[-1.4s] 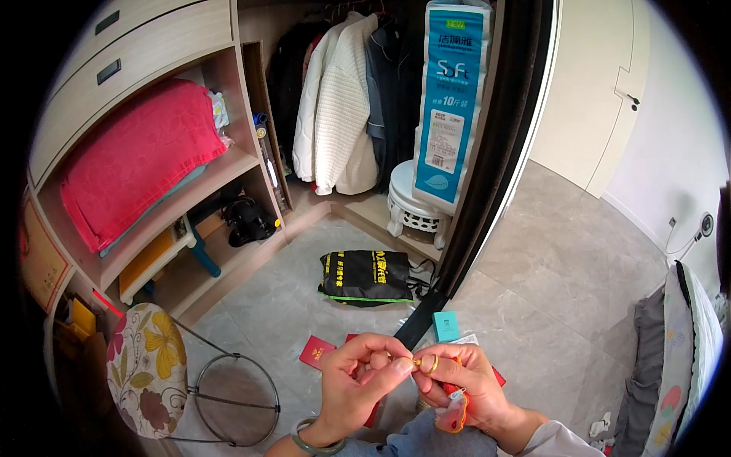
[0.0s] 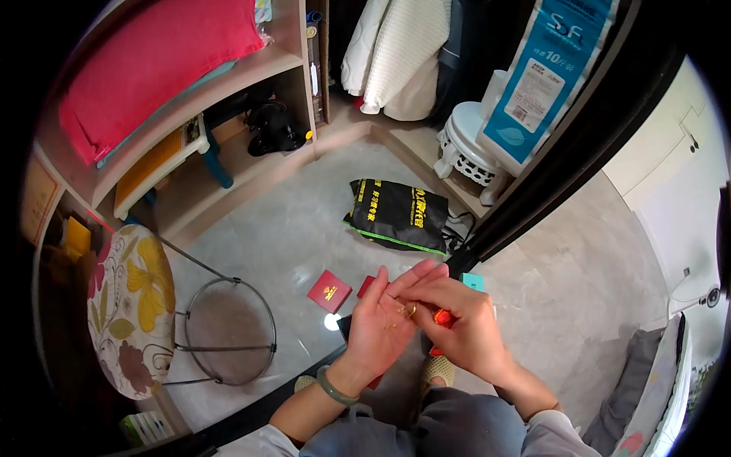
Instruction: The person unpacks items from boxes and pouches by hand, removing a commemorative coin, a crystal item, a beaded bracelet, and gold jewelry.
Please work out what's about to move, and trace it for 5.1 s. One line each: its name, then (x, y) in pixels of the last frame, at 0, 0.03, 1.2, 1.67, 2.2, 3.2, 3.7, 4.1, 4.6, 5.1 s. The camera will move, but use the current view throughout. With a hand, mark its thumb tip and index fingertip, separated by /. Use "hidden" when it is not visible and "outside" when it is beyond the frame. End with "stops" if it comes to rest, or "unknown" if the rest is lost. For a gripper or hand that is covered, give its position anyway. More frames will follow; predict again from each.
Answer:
gold ring: (410, 311) (407, 310) (393, 317) (417, 300) (430, 314) (444, 294) (436, 296) (437, 305) (424, 318) (436, 309)
small orange-red jewelry pouch: (442, 321) (439, 320) (432, 331) (440, 325) (462, 316) (470, 307) (465, 306) (461, 313) (454, 323) (465, 314)
small gold earrings: (394, 320) (392, 319) (389, 312) (384, 319) (385, 321) (389, 325) (389, 329) (392, 331) (388, 333) (395, 343)
left hand: (382, 268)/(432, 262) (381, 268)/(429, 262) (350, 266)/(407, 248) (368, 275)/(398, 263) (420, 312)/(424, 296) (374, 279)/(417, 264) (372, 277)/(416, 257) (373, 278)/(420, 258) (371, 280)/(422, 262) (392, 285)/(436, 273)
right hand: (421, 311)/(413, 292) (419, 311)/(410, 292) (403, 334)/(401, 318) (425, 300)/(415, 309) (436, 317)/(434, 299) (441, 300)/(438, 286) (440, 294)/(433, 290) (435, 300)/(427, 303) (426, 319)/(419, 317) (436, 310)/(429, 302)

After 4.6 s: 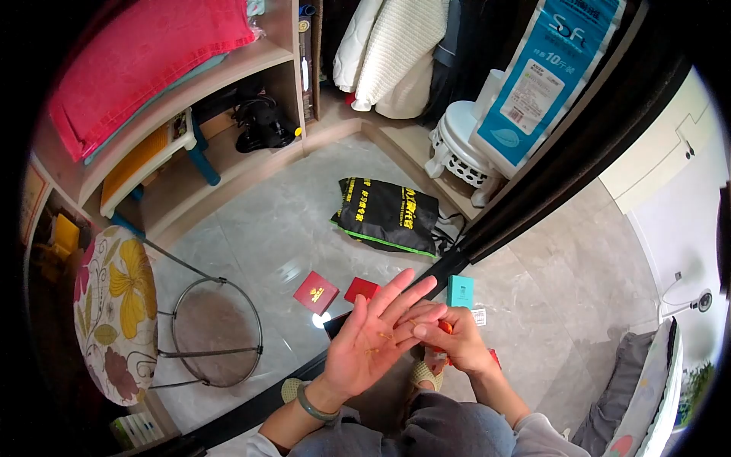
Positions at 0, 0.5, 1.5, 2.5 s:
gold ring: (412, 328) (425, 319) (410, 324) (397, 324)
small gold earrings: (373, 346) (381, 356) (380, 360) (378, 361)
left hand: (356, 291)/(411, 271) (379, 297)/(425, 282) (364, 297)/(404, 269) (348, 291)/(395, 261)
right hand: (414, 329)/(407, 326) (424, 321)/(418, 312) (412, 321)/(400, 316) (405, 332)/(394, 323)

